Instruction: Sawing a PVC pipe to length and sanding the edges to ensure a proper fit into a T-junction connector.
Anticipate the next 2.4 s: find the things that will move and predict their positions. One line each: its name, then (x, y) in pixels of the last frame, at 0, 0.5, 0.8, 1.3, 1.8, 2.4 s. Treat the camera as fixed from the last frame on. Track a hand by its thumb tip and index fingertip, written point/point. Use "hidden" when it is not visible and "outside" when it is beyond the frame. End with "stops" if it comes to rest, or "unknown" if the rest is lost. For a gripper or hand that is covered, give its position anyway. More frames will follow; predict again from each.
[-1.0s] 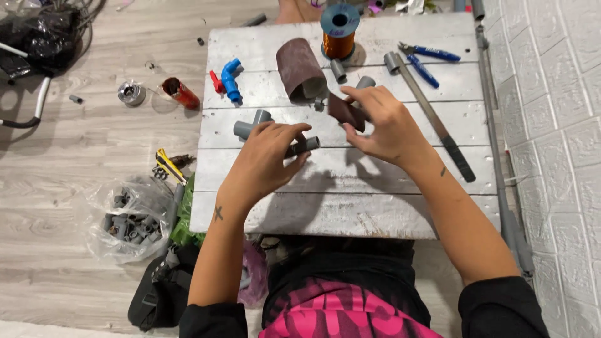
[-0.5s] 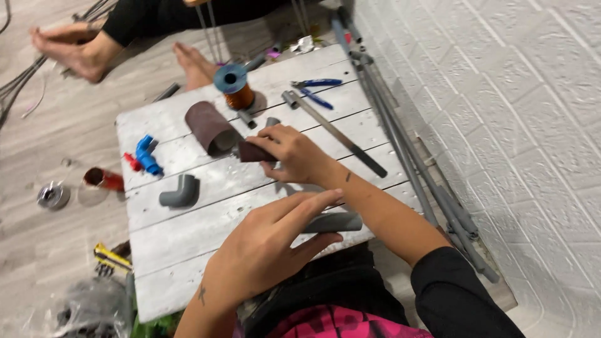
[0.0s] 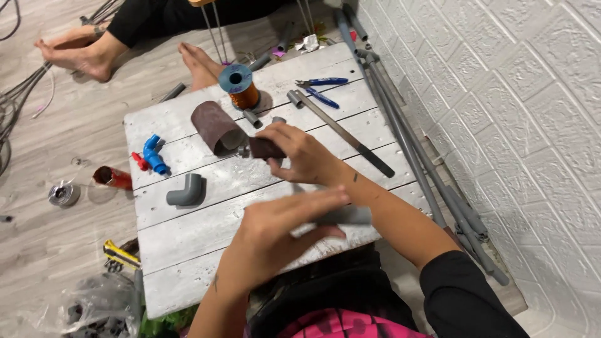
short gray PVC pipe: (342, 216) (241, 144) (247, 146) stops
folded brown sandpaper piece: (265, 148) (274, 134) (262, 144) stops
left hand: (336, 233)/(343, 192) (249, 147)/(248, 131) (252, 149)/(250, 134) (252, 150)/(251, 137) stops
right hand: (274, 161)/(258, 134) (272, 148)/(268, 118) (263, 155)/(254, 130) (260, 152)/(251, 129) stops

